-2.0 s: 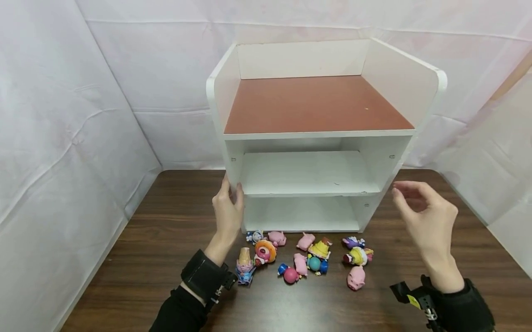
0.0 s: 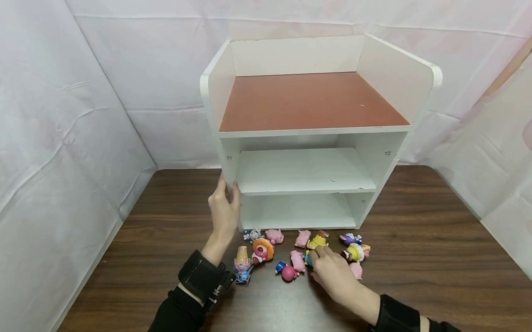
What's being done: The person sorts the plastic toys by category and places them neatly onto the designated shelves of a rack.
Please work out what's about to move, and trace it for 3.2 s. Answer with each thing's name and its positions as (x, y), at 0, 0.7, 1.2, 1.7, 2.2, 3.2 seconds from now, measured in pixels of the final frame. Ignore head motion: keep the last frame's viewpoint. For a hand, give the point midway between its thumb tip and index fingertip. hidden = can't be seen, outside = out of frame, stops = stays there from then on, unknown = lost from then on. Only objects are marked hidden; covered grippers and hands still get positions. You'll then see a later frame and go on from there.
Doraemon figure with teal hat: (309, 259) (312, 261) (318, 259) (324, 264) stops
right hand: (313, 269) (313, 265) (317, 263) (328, 268) (321, 262) (320, 266)

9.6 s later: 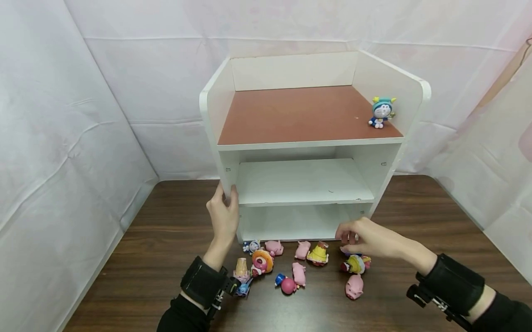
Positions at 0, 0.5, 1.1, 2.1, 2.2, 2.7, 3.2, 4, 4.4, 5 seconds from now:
Doraemon figure with purple hat: (350, 253) (350, 253) (350, 251) (347, 242) (347, 242) (349, 243) (349, 245) (350, 239) (351, 234) (358, 209)
right hand: (339, 249) (340, 250) (341, 254) (345, 243) (347, 244) (348, 244) (349, 249) (346, 242) (346, 236) (353, 212)

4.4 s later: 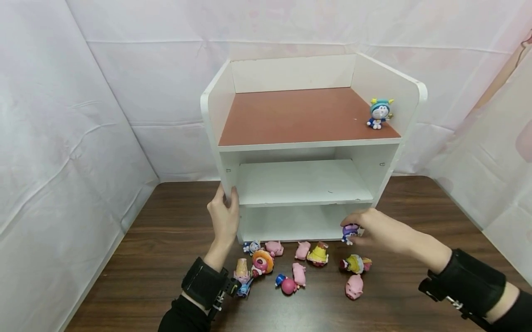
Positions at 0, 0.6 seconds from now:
Doraemon figure with purple hat: (350, 233) (357, 207)
right hand: (345, 236) (352, 211)

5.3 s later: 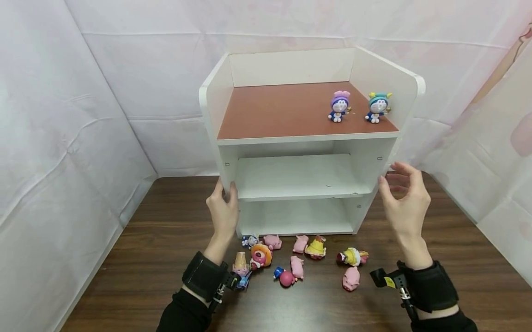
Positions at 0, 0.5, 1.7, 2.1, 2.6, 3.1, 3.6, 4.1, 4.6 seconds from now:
left hand: (228, 178) (228, 177) (226, 184) (229, 195) (271, 232) (287, 267) (291, 281) stops
right hand: (391, 170) (371, 180) (365, 181) stops

